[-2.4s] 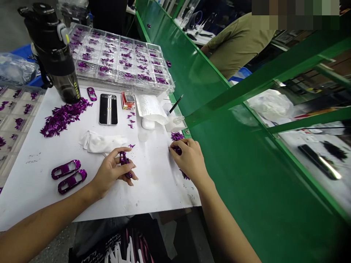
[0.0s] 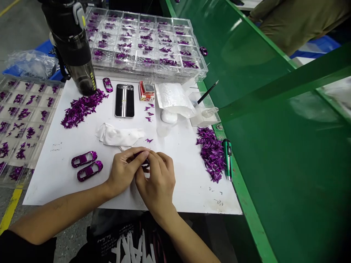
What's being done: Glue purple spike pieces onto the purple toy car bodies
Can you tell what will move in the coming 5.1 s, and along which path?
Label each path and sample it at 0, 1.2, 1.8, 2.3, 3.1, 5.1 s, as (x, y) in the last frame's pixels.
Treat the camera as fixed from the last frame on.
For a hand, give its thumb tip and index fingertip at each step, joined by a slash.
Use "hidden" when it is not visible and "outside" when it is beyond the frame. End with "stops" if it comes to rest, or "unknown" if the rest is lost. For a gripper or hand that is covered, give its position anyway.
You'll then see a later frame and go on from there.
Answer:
purple toy car body: (145, 165) (131, 221) (129, 213) (127, 213) (128, 210) (144, 151)
left hand: (149, 152)/(150, 152) (147, 237)/(138, 238) (141, 228)/(137, 216) (137, 222)/(134, 214) (127, 216)/(128, 183) (162, 157)/(151, 141)
right hand: (144, 161)/(139, 152) (135, 221)/(130, 210) (125, 211)/(132, 207) (121, 212)/(132, 206) (176, 141)/(184, 147) unknown

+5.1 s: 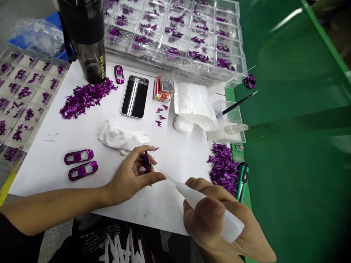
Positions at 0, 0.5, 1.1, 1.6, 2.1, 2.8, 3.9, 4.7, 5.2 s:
purple toy car body: (146, 162) (146, 162) (144, 159) (146, 172) (145, 172) (139, 164) (146, 165) (151, 177) (144, 170)
translucent white glue bottle: hidden hidden (185, 142) hidden hidden (178, 138) stops
small purple spike piece: hidden hidden hidden hidden hidden (157, 160) (149, 165) hidden hidden
left hand: (167, 176)/(156, 150) (166, 176)/(156, 150) (156, 166)/(153, 148) (157, 182)/(159, 169) (153, 181)/(158, 170) (153, 166)/(150, 149) (155, 174)/(156, 156) (158, 185)/(162, 153) (142, 173)/(149, 169)

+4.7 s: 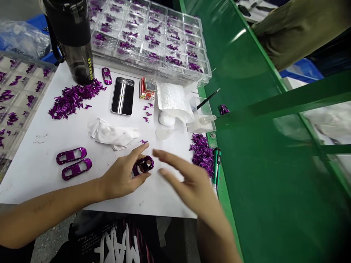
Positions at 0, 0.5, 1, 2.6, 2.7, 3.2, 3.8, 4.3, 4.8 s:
purple toy car body: (143, 166) (132, 161) (136, 157) (136, 158) (138, 160) (154, 161) (178, 178) (257, 183) outside
purple toy car body: (224, 110) (224, 110) (224, 110) (224, 110) (224, 110) (224, 110) (224, 110) (224, 110) (280, 153)
thin metal rod: hidden hidden (155, 158) hidden hidden (220, 112) stops
left hand: (150, 173)/(151, 144) (136, 164)/(141, 159) (134, 163)/(140, 159) (146, 165)/(146, 157) (150, 168)/(151, 156) (147, 162)/(149, 145) (156, 178)/(155, 156) (155, 165)/(159, 164) (158, 164)/(158, 166)
right hand: (159, 167)/(155, 152) (232, 111)/(234, 104) (162, 159)/(170, 147) unknown

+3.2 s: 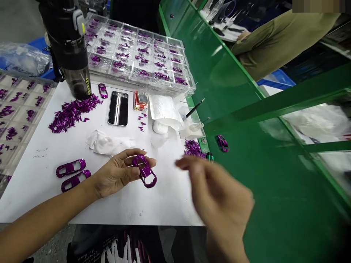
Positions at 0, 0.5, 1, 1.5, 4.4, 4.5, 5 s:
purple toy car body: (144, 171) (165, 184) (244, 186) (350, 212) hidden hidden hidden
purple toy car body: (222, 143) (222, 143) (222, 143) (237, 154) (130, 159) (131, 161) (134, 170)
translucent white glue bottle: (158, 139) (158, 139) (158, 139) (158, 139) (187, 159) (167, 143) (156, 143)
left hand: (142, 171)/(144, 155) (151, 186)/(150, 165) (150, 173)/(155, 172) (153, 173)/(154, 174) (144, 163)/(137, 148) (143, 163)/(137, 149) (148, 170)/(139, 158)
right hand: (186, 161)/(181, 156) (145, 193)/(151, 183) (232, 191)/(235, 198) (236, 155)/(237, 160) (177, 146)/(172, 141) (163, 143)/(163, 139) (188, 153)/(188, 155)

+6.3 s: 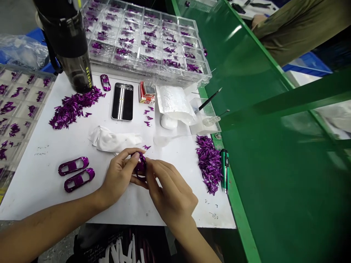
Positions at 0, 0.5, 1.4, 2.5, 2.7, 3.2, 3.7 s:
purple toy car body: (140, 165) (140, 167) (148, 226) (126, 229) (127, 227) (126, 228) (119, 255)
left hand: (142, 152)/(145, 154) (142, 152)/(143, 154) outside/(144, 197) (139, 236)/(140, 215) (140, 238)/(140, 217) (140, 239)/(141, 223) unknown
right hand: (150, 170)/(142, 159) (141, 173)/(138, 157) (152, 233)/(155, 205) (121, 228)/(123, 223) (119, 226)/(123, 224) (116, 226)/(128, 217) (118, 252)/(124, 237)

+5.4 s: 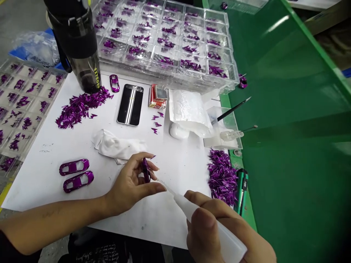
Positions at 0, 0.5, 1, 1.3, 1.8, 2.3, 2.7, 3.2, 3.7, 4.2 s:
purple toy car body: (146, 170) (145, 170) (145, 169) (145, 184) (144, 185) (141, 178) (144, 182) (143, 173) (144, 180) (146, 180)
translucent white glue bottle: hidden (212, 223) (187, 149) (173, 147) stops
small purple spike piece: hidden hidden hidden hidden hidden (163, 164) (159, 177) (145, 171) hidden hidden
left hand: (166, 189)/(154, 158) (164, 185)/(154, 158) (157, 180)/(156, 159) (155, 193)/(161, 181) (154, 198)/(157, 186) (154, 186)/(152, 165) (157, 188)/(154, 165) (157, 187)/(154, 164) (153, 190)/(152, 152) (157, 191)/(154, 164)

